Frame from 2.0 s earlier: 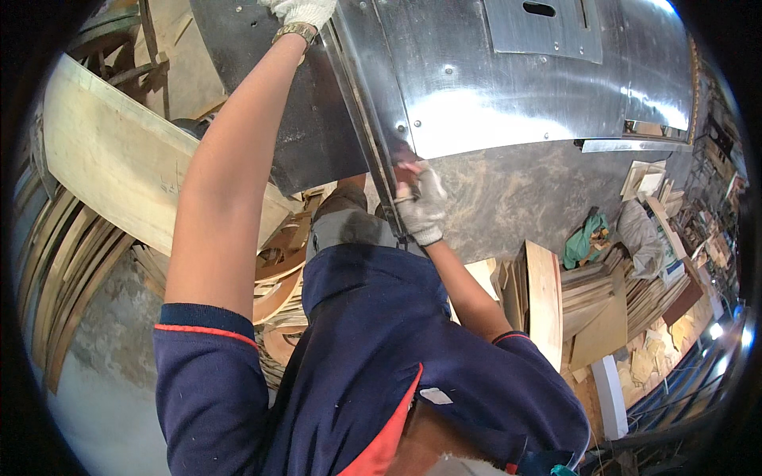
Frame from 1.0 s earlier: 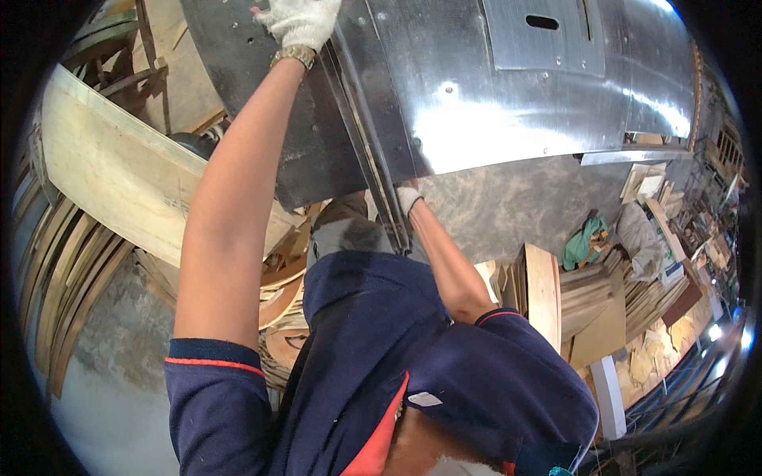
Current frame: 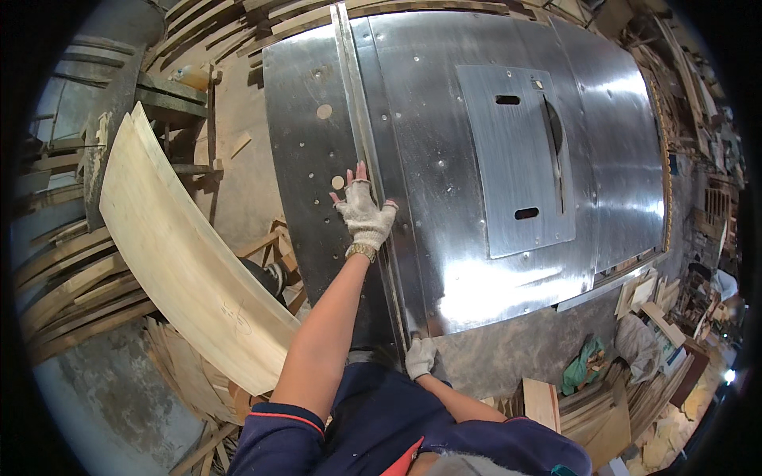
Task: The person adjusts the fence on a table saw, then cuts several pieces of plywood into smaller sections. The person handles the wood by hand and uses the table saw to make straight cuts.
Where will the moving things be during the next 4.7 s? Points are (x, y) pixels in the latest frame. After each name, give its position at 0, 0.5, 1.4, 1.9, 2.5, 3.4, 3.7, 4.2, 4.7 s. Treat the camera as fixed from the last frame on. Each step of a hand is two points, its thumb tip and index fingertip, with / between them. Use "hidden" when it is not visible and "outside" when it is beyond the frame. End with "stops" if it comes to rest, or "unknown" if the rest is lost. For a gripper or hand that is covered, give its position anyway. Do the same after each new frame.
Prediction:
metal saw fence: (371, 173) (380, 180) (395, 227) stops
large plywood sheet: (179, 262) (179, 262) (179, 262) (179, 262) (211, 266) (213, 280) (277, 303) (429, 327) (453, 316)
left hand: (388, 202)/(360, 164) (391, 197)/(361, 158) (352, 405)/(350, 399) (308, 405)/(309, 395) (247, 402)/(251, 389) (263, 431)/(266, 417) (358, 447)/(369, 431) (360, 433)/(360, 416) (367, 424)/(379, 402)
right hand: (412, 338)/(415, 342) (415, 332)/(415, 336) (478, 355)/(479, 354) (490, 364)/(488, 358) (459, 414)/(462, 412) (314, 454)/(327, 449) (380, 457)/(376, 449) (521, 430)/(518, 424) (588, 388)/(586, 384)

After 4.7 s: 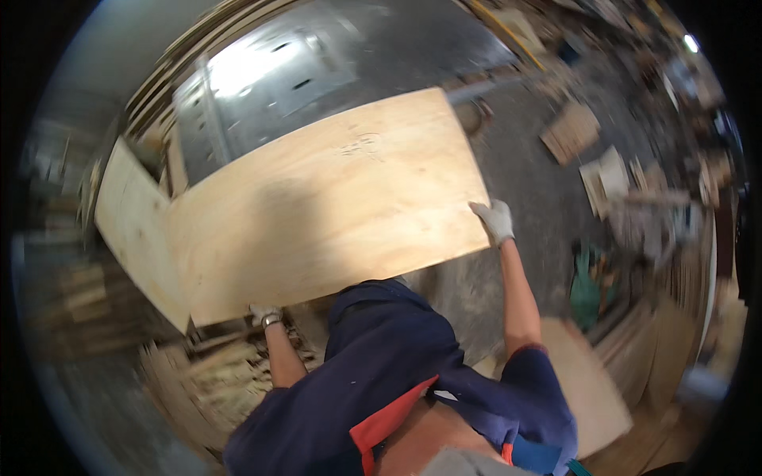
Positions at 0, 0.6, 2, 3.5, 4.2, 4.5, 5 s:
large plywood sheet: (327, 208) (308, 215) (422, 137) (370, 5) (465, 60) (447, 136) (433, 145)
left hand: (251, 299)/(266, 284) (267, 300)/(276, 293) (435, 182)/(427, 189) (295, 66)/(266, 65) outside (447, 42)/(423, 49) (435, 148)/(407, 132)
right hand: (479, 211)/(482, 215) (489, 150)/(501, 163) (595, 87)/(597, 96) unknown

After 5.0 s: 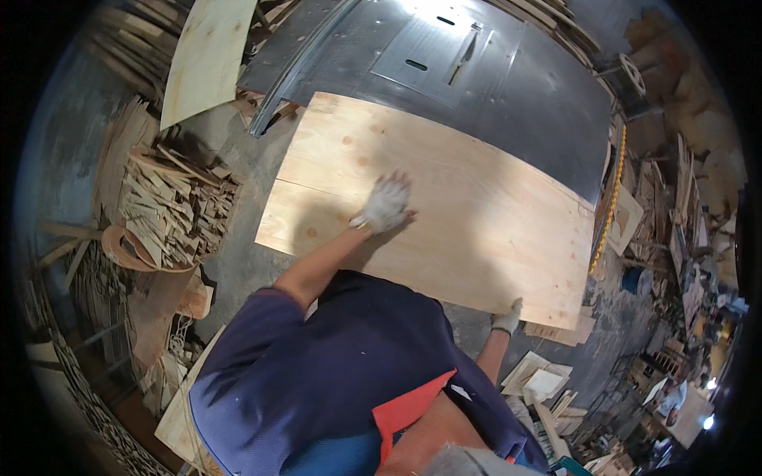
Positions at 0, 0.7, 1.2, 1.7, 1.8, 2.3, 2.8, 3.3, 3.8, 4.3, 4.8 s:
large plywood sheet: (435, 202) (434, 172) (430, 153) (438, 126) (440, 121) (450, 106) (457, 93) (453, 89) (457, 81) (461, 71) (479, 60)
left hand: (413, 212)/(407, 178) (334, 222)/(342, 186) (337, 178)/(346, 154) (352, 155)/(361, 121) (356, 148)/(365, 114) (365, 120)/(377, 95) (383, 108)/(391, 80) (386, 106)/(391, 71) (393, 90)/(397, 59) (399, 76)/(404, 48) (415, 58)/(421, 33)
right hand: (523, 299)/(514, 290) (497, 264)/(490, 262) (487, 244)/(480, 241) (499, 203)/(494, 201) (502, 196)/(497, 195) (511, 170)/(503, 175) (493, 159)/(507, 162) (472, 151)/(482, 134) (476, 136)/(486, 120) (483, 121)/(491, 105) (495, 100)/(503, 86)

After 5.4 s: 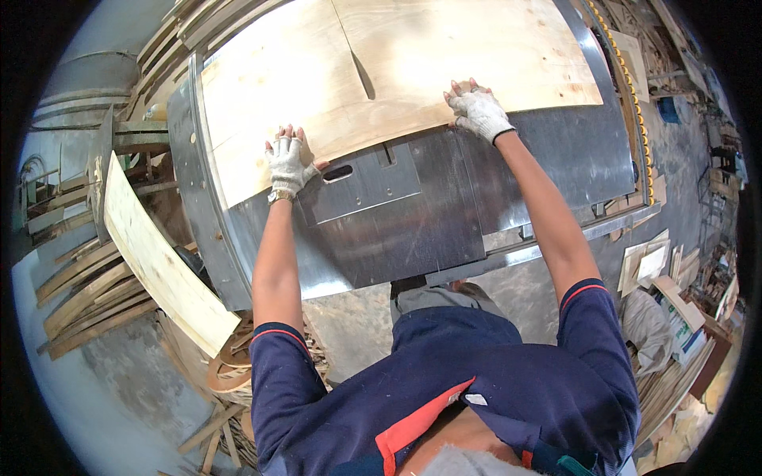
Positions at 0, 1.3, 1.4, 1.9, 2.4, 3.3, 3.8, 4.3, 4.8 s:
large plywood sheet: (387, 62) (449, 19) (459, 7) (459, 7) (459, 7) (459, 7) (459, 7) (459, 7) outside
square plywood panel: hidden (270, 42) (265, 30) (256, 17) (263, 132) (605, 430) (626, 380) (595, 276) (595, 276)
left hand: (325, 163)/(298, 127) (295, 86)/(275, 58) (290, 68)/(270, 43) (257, 42)/(253, 34) (274, 233)/(257, 218) (540, 440)/(546, 434) (518, 427)/(525, 423) (542, 246)/(544, 231) (469, 31)/(463, 39)
right hand: (458, 126)/(447, 95) (433, 68)/(442, 43) (443, 74)/(465, 50) (452, 75)/(476, 53) (468, 205)/(467, 189) (573, 450)/(573, 445) (600, 378)/(597, 377) (511, 372)/(508, 369) (533, 355)/(525, 357)

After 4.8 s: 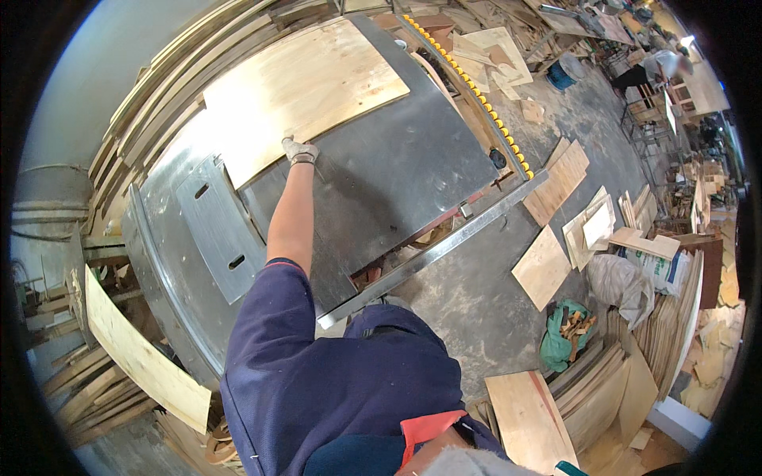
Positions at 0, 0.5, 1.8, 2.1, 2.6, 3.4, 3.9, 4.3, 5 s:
large plywood sheet: (298, 93) (310, 92) (349, 367) (310, 358) (279, 336) (262, 313) (247, 284) (233, 267) (221, 236)
left hand: (285, 133)/(291, 137) (321, 121)/(325, 121) (361, 437)/(364, 432) (323, 427)/(326, 422) (294, 405)/(300, 402) (290, 387)/(271, 372) (269, 363)/(252, 346) (254, 343)/(236, 325) (237, 310)/(221, 292)
right hand: (450, 368)/(448, 371) (453, 356)/(450, 361) (456, 405)/(460, 384) (411, 405)/(414, 380) (372, 381)/(372, 356) (361, 352)/(350, 326) (337, 326)/(329, 296) (321, 304)/(312, 274) (303, 260)/(289, 233)

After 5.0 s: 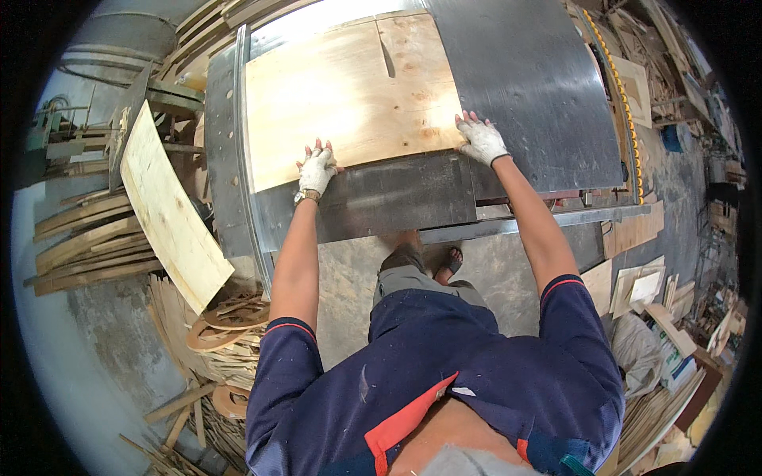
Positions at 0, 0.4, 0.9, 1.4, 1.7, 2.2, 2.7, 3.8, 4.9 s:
large plywood sheet: (351, 95) (353, 73) (353, 50) (344, 31) (319, 23) outside (316, 0) (422, 350) (576, 445)
narrow plywood offcut: hidden hidden hidden hidden outside outside (451, 35) (721, 335) hidden
left hand: (341, 173)/(331, 146) (339, 144)/(330, 117) (336, 115)/(330, 90) (330, 94)/(327, 74) (327, 64)/(319, 54) (312, 30)/(307, 16) (293, 39)/(292, 25) (396, 392)/(389, 389) (476, 438)/(487, 432)
right hand: (460, 149)/(458, 116) (456, 117)/(455, 88) (452, 90)/(449, 64) (443, 69)/(442, 43) (445, 50)/(443, 28) (437, 33)/(454, 29) (478, 102)/(482, 101) (520, 401)/(490, 387) (569, 455)/(568, 449)

